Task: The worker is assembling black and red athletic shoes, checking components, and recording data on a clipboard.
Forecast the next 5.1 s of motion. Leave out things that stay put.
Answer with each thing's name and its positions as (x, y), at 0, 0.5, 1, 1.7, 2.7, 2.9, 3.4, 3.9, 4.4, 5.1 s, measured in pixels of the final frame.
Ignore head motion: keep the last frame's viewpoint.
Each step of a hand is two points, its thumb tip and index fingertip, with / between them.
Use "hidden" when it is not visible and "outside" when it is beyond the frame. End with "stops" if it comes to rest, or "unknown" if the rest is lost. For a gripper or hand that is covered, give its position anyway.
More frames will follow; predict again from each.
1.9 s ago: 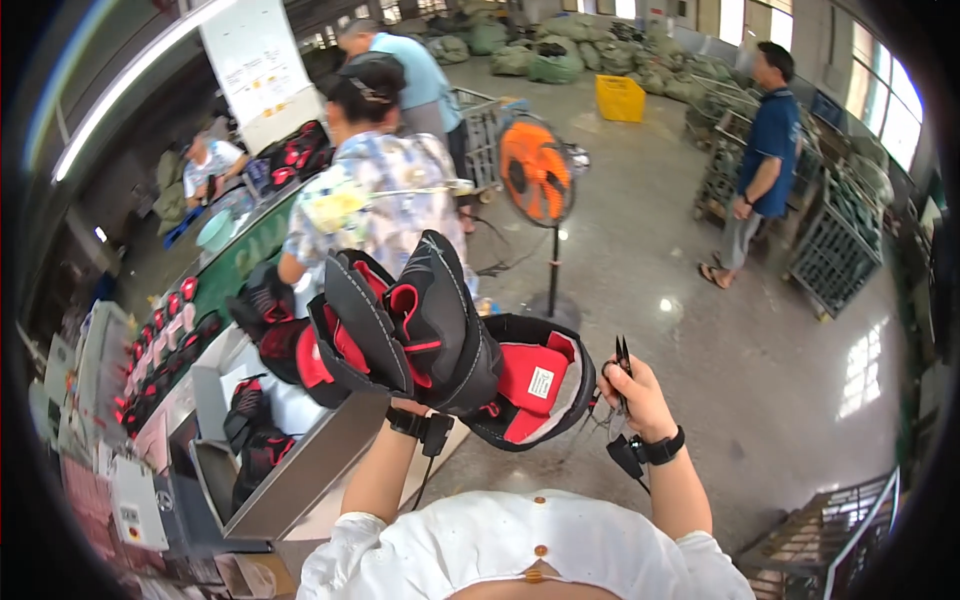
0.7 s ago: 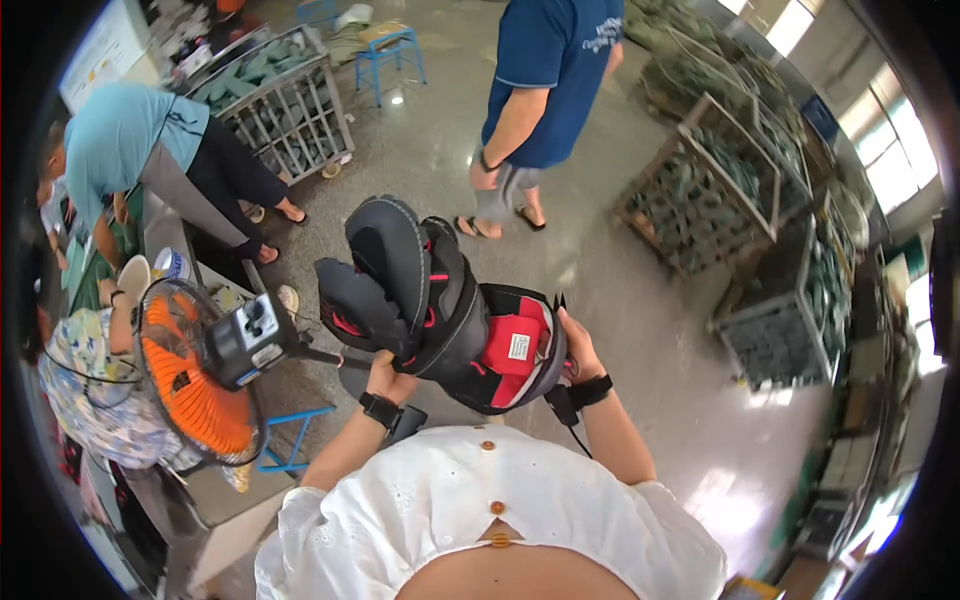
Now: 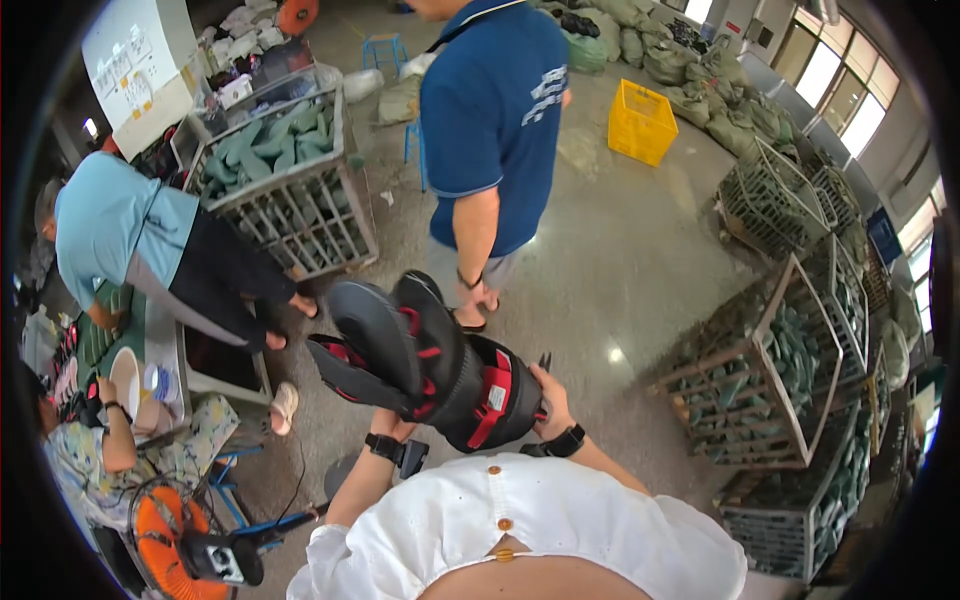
stack of black and red shoe uppers: (430, 367) (539, 204) (524, 108) (456, 91) (342, 82) (303, 75) (267, 67) (245, 69) stops
black thread snips: (545, 364) (610, 213) (566, 119) (535, 67) (378, 66) (361, 66) (367, 66) (357, 67) (328, 69) (277, 76)
left hand: (390, 378)/(412, 369) (510, 230)/(508, 228) (510, 123)/(521, 123) (458, 100)/(452, 102) (352, 84)/(350, 89) (307, 77)/(308, 81) (270, 70)/(270, 74) (248, 72)/(250, 75) (255, 66)/(258, 73) (230, 120)/(225, 121)
right hand: (535, 365)/(524, 370) (605, 214)/(598, 218) (669, 264)/(671, 266) (533, 70)/(534, 73) (381, 67)/(385, 67) (362, 68)/(365, 68) (366, 69)/(368, 69) (355, 69)/(358, 69) (328, 71)/(333, 73) (282, 74)/(284, 75)

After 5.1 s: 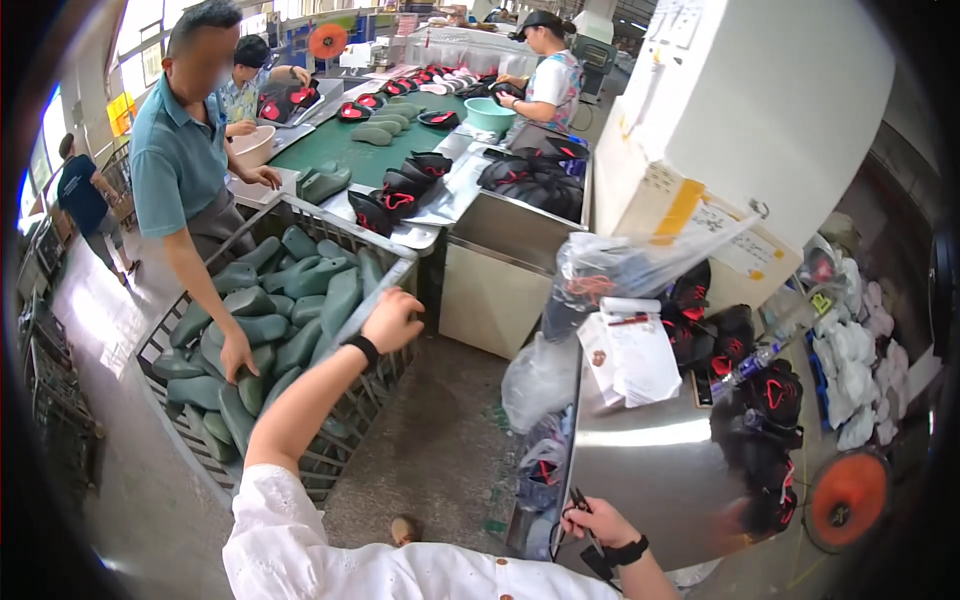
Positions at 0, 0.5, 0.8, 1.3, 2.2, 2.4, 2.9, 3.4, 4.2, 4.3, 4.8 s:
stack of black and red shoe uppers: (402, 190) (402, 190) (402, 190) (405, 173) (417, 175) (426, 157) (506, 122) (697, 324) (687, 457) (712, 497) (721, 598)
black thread snips: (579, 501) (543, 373) (521, 264) (453, 139) hidden hidden hidden hidden hidden hidden hidden
metal loop-handled scissors: (570, 525) (534, 398) (498, 273) (457, 145) (436, 184) (448, 177) hidden hidden hidden hidden hidden
left hand: (423, 325)/(424, 311) (363, 226)/(366, 213) (354, 207)/(361, 197) (391, 210)/(402, 194) (408, 198)/(405, 196) (416, 192)/(414, 186) (463, 209)/(474, 201) (556, 297)/(569, 296) (622, 460)/(672, 427) (623, 492)/(674, 464) (635, 581)/(665, 534)
right hand: (570, 517)/(566, 519) (532, 379)/(530, 388) (512, 272)/(509, 278) (452, 147)/(454, 140) (431, 185)/(432, 186) (435, 174)/(439, 177) (499, 164)/(514, 163) (686, 405)/(687, 396) (601, 535)/(624, 524) (614, 569)/(641, 558) outside

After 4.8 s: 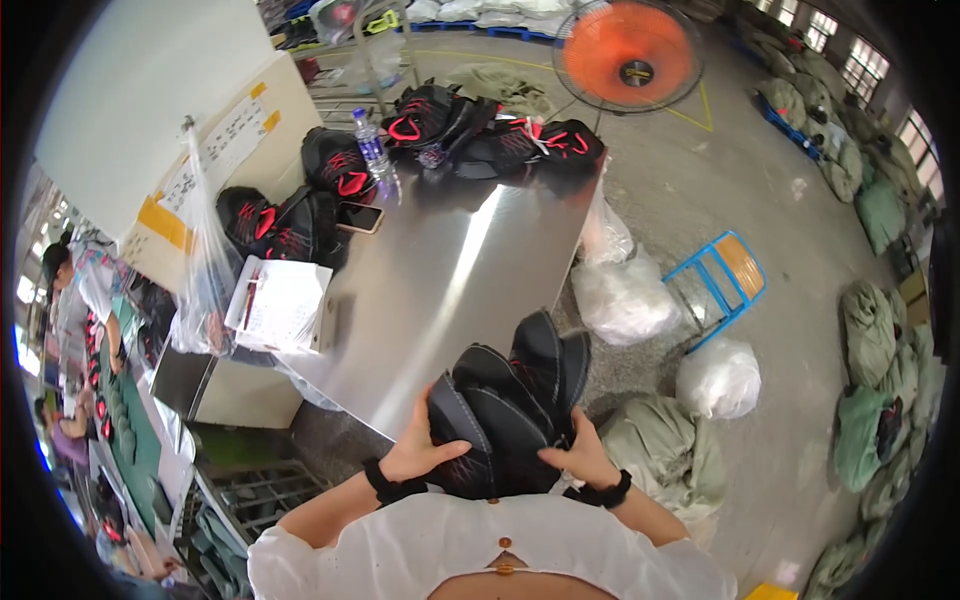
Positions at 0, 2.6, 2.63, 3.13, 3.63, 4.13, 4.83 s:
stack of black and red shoe uppers: (507, 412) (383, 175) (385, 177) (397, 186) (385, 190) stops
black thread snips: hidden (559, 178) (570, 188) (674, 239) (702, 216) (679, 202) (587, 224)
metal loop-handled scissors: hidden (577, 200) (582, 209) (677, 269) (689, 245) (653, 227) (550, 233)
left hand: (467, 444)/(434, 379) (424, 210)/(408, 188) (429, 212)/(415, 187) (425, 215)/(420, 196) (594, 284)/(599, 254) (632, 235)/(640, 235) (538, 233)/(539, 229)
right hand: (538, 456)/(553, 403) (560, 189)/(560, 192) (567, 195)/(567, 199) (667, 244)/(664, 252) (698, 214)/(692, 217) (676, 202)/(670, 202) (580, 226)/(574, 232)

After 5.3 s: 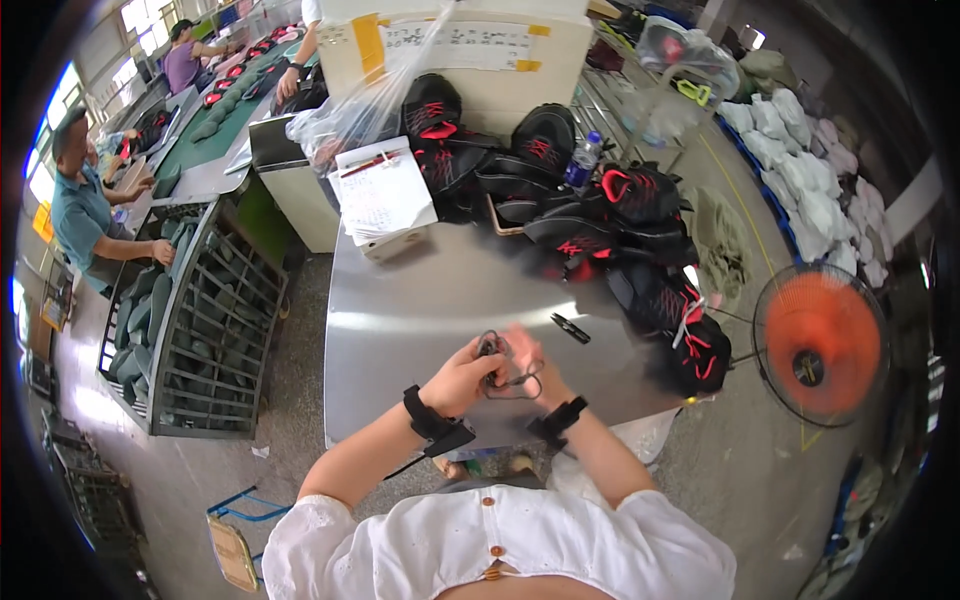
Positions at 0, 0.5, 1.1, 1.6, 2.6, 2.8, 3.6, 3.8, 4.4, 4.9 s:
metal loop-handled scissors: (502, 371) (442, 340) (342, 278) (393, 39) hidden hidden hidden hidden hidden hidden
red pen: (365, 165) (365, 165) (365, 165) (365, 165) (365, 165) (365, 165) (379, 187) (392, 195) (387, 156) (373, 192)
white handwritten notepad: (382, 189) (382, 189) (382, 189) (382, 189) (382, 189) (389, 199) (386, 212) (382, 213) (376, 198) (378, 196)
left hand: (501, 358)/(506, 353) (450, 309)/(455, 307) (353, 288)/(360, 269) (387, 44)/(378, 29) (357, 242)/(347, 232) (367, 209)/(351, 208) (362, 276)/(359, 240) (353, 273)/(358, 255) (358, 261)/(359, 246) (364, 261)/(367, 250)
right hand: (534, 346)/(509, 330) (445, 332)/(416, 335) (336, 286)/(343, 286) (433, 360)/(434, 356) (387, 169)/(385, 165) (393, 173)/(389, 163) (399, 201)/(401, 195) (398, 219)/(400, 218) (390, 175)/(389, 173) (388, 214)/(390, 207)

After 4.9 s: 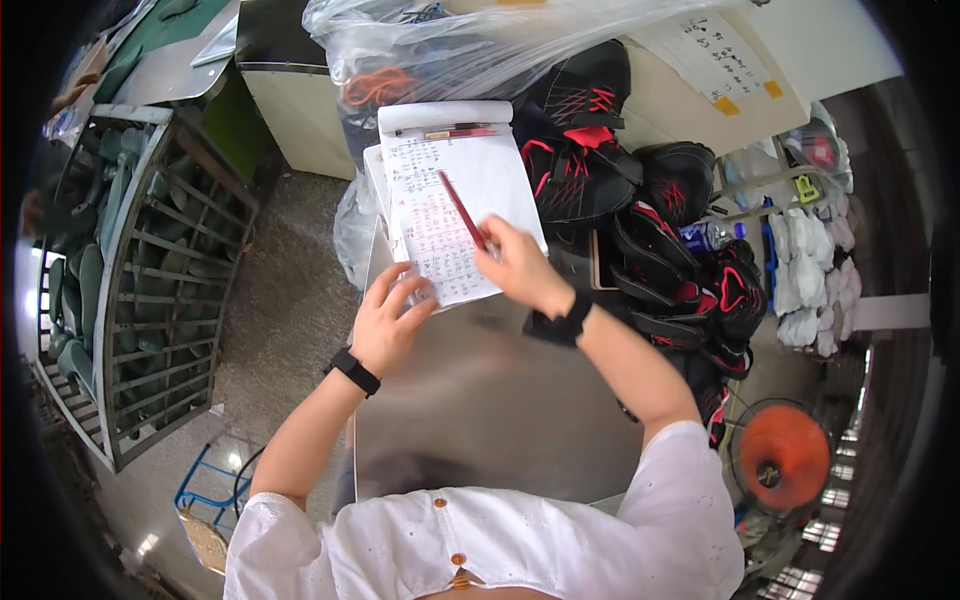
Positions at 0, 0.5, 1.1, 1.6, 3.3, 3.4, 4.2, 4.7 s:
red pen: (463, 213) (537, 179) (513, 312) (494, 332) (495, 339) (495, 338) (472, 161) (451, 171)
left hand: (420, 315)/(430, 305) (416, 320)/(429, 311) (417, 325)/(428, 310) (415, 323)/(429, 309) (413, 324)/(430, 308) (413, 324)/(430, 308) (404, 326)/(429, 309) (407, 329)/(430, 312)
right hand: (476, 253)/(478, 237) (516, 179)/(486, 187) (449, 301)/(454, 308) (444, 308)/(459, 310) (447, 306)/(458, 309) (447, 306)/(458, 309) (483, 192)/(492, 180) (508, 262)/(505, 244)

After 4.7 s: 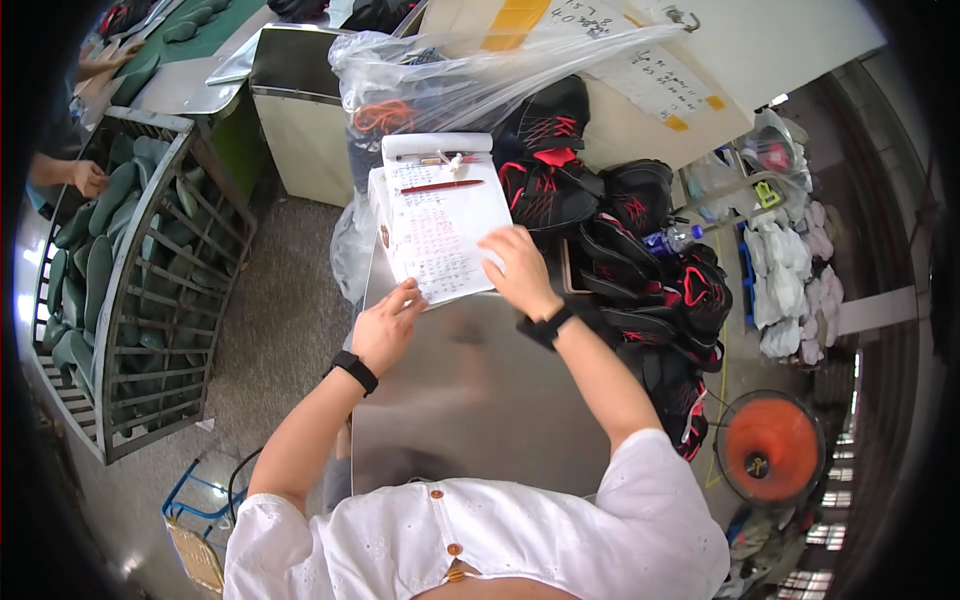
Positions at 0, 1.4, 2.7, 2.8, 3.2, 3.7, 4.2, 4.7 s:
left hand: (403, 320)/(424, 305) (440, 85)/(448, 67) (426, 554)/(422, 547) (427, 562)/(423, 557) outside/(404, 597) outside outside outside
right hand: (489, 260)/(487, 246) (578, 412)/(588, 396) (517, 277)/(514, 257) (520, 275)/(515, 253) (422, 316)/(418, 299) (282, 461)/(280, 459) outside/(254, 599) outside

